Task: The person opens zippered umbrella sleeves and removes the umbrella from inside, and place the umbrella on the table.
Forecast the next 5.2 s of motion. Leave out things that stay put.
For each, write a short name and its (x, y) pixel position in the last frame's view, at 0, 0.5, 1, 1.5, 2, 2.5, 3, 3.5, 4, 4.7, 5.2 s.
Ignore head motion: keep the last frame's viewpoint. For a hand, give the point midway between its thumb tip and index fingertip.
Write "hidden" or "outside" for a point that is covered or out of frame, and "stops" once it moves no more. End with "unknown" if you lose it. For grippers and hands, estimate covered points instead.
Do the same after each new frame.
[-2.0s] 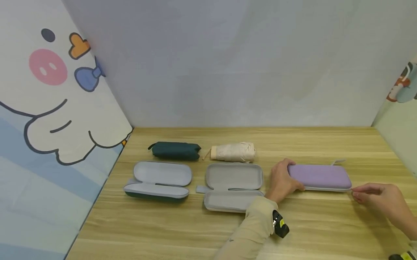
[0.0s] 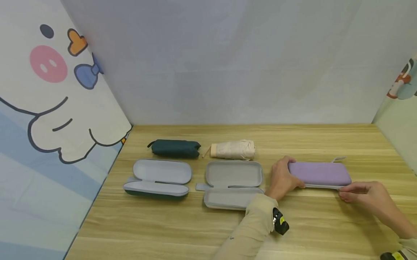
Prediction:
right hand: (328, 189) (324, 189) (321, 188) (318, 188) (317, 188) (315, 188) (313, 188) (309, 188) (307, 187) (303, 187) (302, 188)

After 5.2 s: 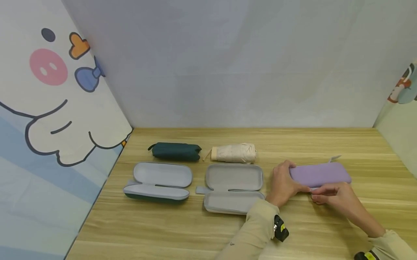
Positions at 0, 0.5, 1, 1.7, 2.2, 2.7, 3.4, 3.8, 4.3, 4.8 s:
purple zippered umbrella case: (319, 176) (318, 176) (316, 175) (314, 173) (312, 172) (310, 172) (303, 170) (299, 170) stops
left hand: (295, 175) (296, 177) (296, 178) (298, 177) (299, 176) (299, 176) (299, 171) (299, 171) (296, 166) (290, 169)
right hand: (303, 192) (304, 193) (300, 197) (302, 197) (301, 198) (303, 199) (300, 199) (297, 199) stops

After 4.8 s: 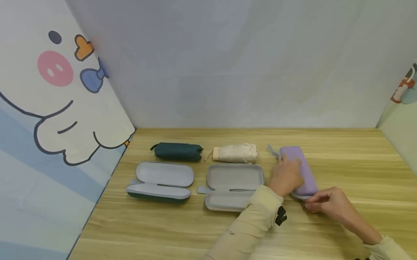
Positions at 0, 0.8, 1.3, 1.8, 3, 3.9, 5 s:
purple zippered umbrella case: (298, 172) (300, 173) (300, 174) (301, 176) (304, 178) (306, 181) (308, 183)
left hand: (291, 169) (294, 176) (293, 178) (296, 178) (286, 166) (280, 173) (281, 181)
right hand: (297, 200) (300, 202) (301, 204) (303, 205) (306, 202) (320, 199) (318, 198)

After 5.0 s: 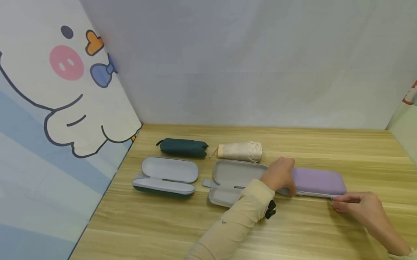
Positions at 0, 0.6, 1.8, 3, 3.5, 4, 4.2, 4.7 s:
purple zippered umbrella case: (312, 183) (313, 184) (313, 184) (313, 184) (316, 185) (323, 191) (323, 195) (320, 201)
left hand: (285, 180) (285, 181) (286, 180) (286, 180) (288, 176) (301, 185) (299, 193) (295, 204)
right hand: (322, 198) (319, 199) (304, 197) (296, 197) (305, 189) (337, 176) (342, 177) (327, 179)

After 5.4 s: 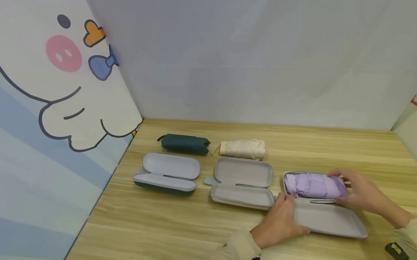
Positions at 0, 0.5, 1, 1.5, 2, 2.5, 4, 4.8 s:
lavender folded umbrella: (316, 186) (315, 185) (317, 187) (316, 188) (321, 185) (324, 181) (310, 156) (306, 156)
right hand: (322, 186) (324, 184) (322, 185) (323, 186) (330, 182) (335, 179) (316, 155) (312, 156)

